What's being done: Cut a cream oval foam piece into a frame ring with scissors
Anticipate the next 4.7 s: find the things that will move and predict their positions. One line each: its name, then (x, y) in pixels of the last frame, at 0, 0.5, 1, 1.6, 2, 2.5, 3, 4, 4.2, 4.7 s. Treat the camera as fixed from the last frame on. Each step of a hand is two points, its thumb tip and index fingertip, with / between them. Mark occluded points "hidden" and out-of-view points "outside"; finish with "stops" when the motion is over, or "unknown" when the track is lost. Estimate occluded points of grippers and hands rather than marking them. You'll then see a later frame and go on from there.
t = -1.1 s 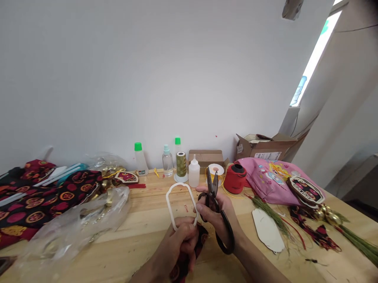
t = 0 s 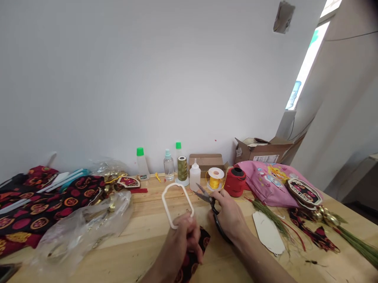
cream oval frame ring: (178, 206) (169, 202) (168, 202) (167, 202) (168, 201) (165, 201) (183, 210) (173, 203) (177, 204) (182, 206)
black-handled scissors: (215, 209) (209, 214) (207, 216) (209, 214) (209, 212) (208, 213) (219, 205) (215, 207) (220, 208) (219, 205)
left hand: (193, 215)/(192, 235) (189, 213)/(187, 233) (184, 209)/(182, 229) (185, 210)/(183, 231) (186, 211)/(184, 229) (184, 207)/(181, 227) (197, 220)/(195, 244) (189, 214)/(183, 235) (190, 217)/(186, 236) (193, 219)/(185, 241)
right hand: (215, 211)/(208, 201) (215, 212)/(208, 208) (209, 217)/(202, 212) (211, 214)/(204, 209) (214, 210)/(208, 208) (212, 214)/(205, 210) (220, 206)/(214, 199) (216, 205)/(209, 198) (204, 203)/(202, 191) (204, 202)/(202, 191)

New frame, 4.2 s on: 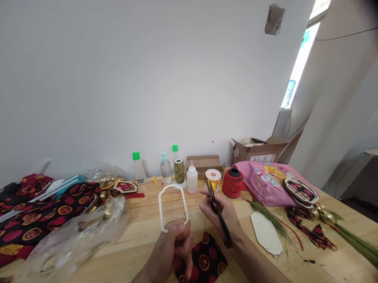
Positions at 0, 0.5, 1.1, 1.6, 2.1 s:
cream oval frame ring: (174, 208) (179, 210) (178, 212) (181, 208) (182, 207)
black-handled scissors: (217, 211) (216, 208) (207, 211) (207, 216) (204, 214)
left hand: (187, 222)/(182, 242) (189, 224)/(182, 246) (191, 230)/(189, 241) (189, 219)/(188, 231) (191, 218)/(187, 227)
right hand: (201, 207)/(198, 194) (200, 205)/(199, 194) (190, 212)/(191, 198) (192, 217)/(189, 202) (193, 217)/(190, 203)

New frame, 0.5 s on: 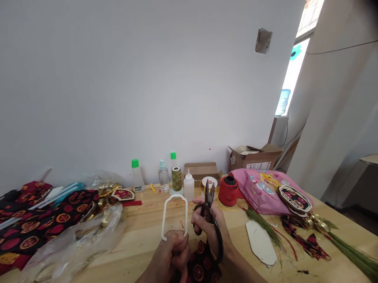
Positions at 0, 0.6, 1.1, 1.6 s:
black-handled scissors: (210, 217) (203, 220) (202, 225) (200, 222)
left hand: (185, 232)/(177, 255) (186, 239)/(185, 251) (185, 228)/(184, 240) (187, 226)/(183, 236)
right hand: (195, 214)/(194, 203) (185, 221)/(187, 206) (188, 226)/(185, 211) (189, 226)/(186, 211)

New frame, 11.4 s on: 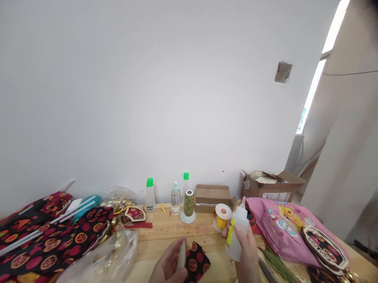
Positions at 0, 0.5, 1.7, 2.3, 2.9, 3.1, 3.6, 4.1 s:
solid cream oval plaque: (181, 260) (184, 276) (183, 272) (177, 266) (173, 270) (172, 269) (188, 276) (176, 273)
white glue bottle with nozzle: (237, 233) (218, 235) (223, 249) (223, 249) (213, 243) (192, 248) (225, 237) (209, 239)
left hand: (186, 263)/(185, 239) (180, 266)/(184, 240) (178, 251)/(188, 235) (175, 250)/(184, 239) (171, 250)/(180, 244) (167, 248)/(178, 241) (183, 251)/(197, 250) (172, 260)/(181, 242)
right hand: (238, 223)/(233, 213) (212, 235)/(217, 219) (182, 282)/(185, 242) (236, 227)/(235, 214) (216, 235)/(216, 220) (200, 250)/(200, 231) (233, 225)/(223, 222) (219, 230)/(209, 232)

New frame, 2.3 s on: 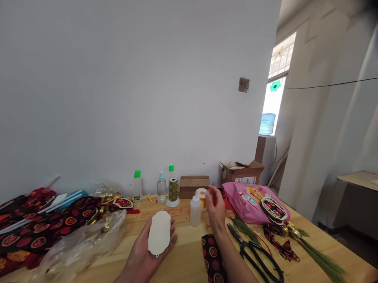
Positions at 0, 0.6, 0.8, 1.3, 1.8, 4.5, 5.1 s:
small black and red patterned fabric piece: (213, 259) (213, 259) hidden hidden hidden outside (200, 229)
solid cream oval plaque: (159, 233) (156, 235) (155, 234) (169, 239) (159, 239) (171, 244) (172, 243)
white glue bottle with nozzle: (196, 211) (188, 209) (171, 211) (199, 207) (187, 210) (179, 213) (179, 213)
left hand: (157, 220)/(166, 214) (155, 220)/(163, 217) (151, 219)/(161, 216) (165, 221)/(177, 222) (155, 229)/(164, 218) (173, 225)/(184, 227) (175, 225)/(185, 226)
right hand: (206, 196)/(207, 190) (191, 204)/(193, 196) (177, 212)/(178, 202) (205, 198)/(198, 198) (195, 204)/(187, 206) (292, 282)/outside (204, 216)/(203, 219)

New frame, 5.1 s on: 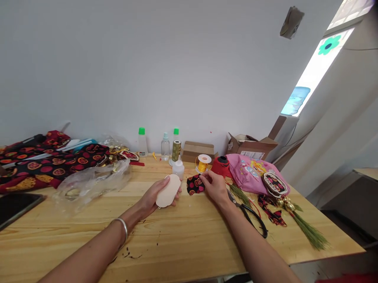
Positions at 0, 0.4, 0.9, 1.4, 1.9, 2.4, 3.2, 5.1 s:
small black and red patterned fabric piece: (196, 185) (195, 187) (193, 186) (193, 187) (193, 187) (192, 188) (191, 188) (190, 191)
left hand: (172, 177)/(181, 180) (175, 178)/(185, 185) (175, 178)/(184, 186) (176, 179)/(186, 187) (175, 179)/(186, 187) (175, 179)/(186, 187) (175, 179)/(184, 188) (178, 180)/(186, 190)
right hand: (202, 176)/(200, 178) (200, 180)/(198, 183) (199, 180)/(198, 184) (198, 180)/(198, 183) (197, 181)/(197, 183) (197, 181)/(197, 184) (195, 182)/(196, 187) unknown

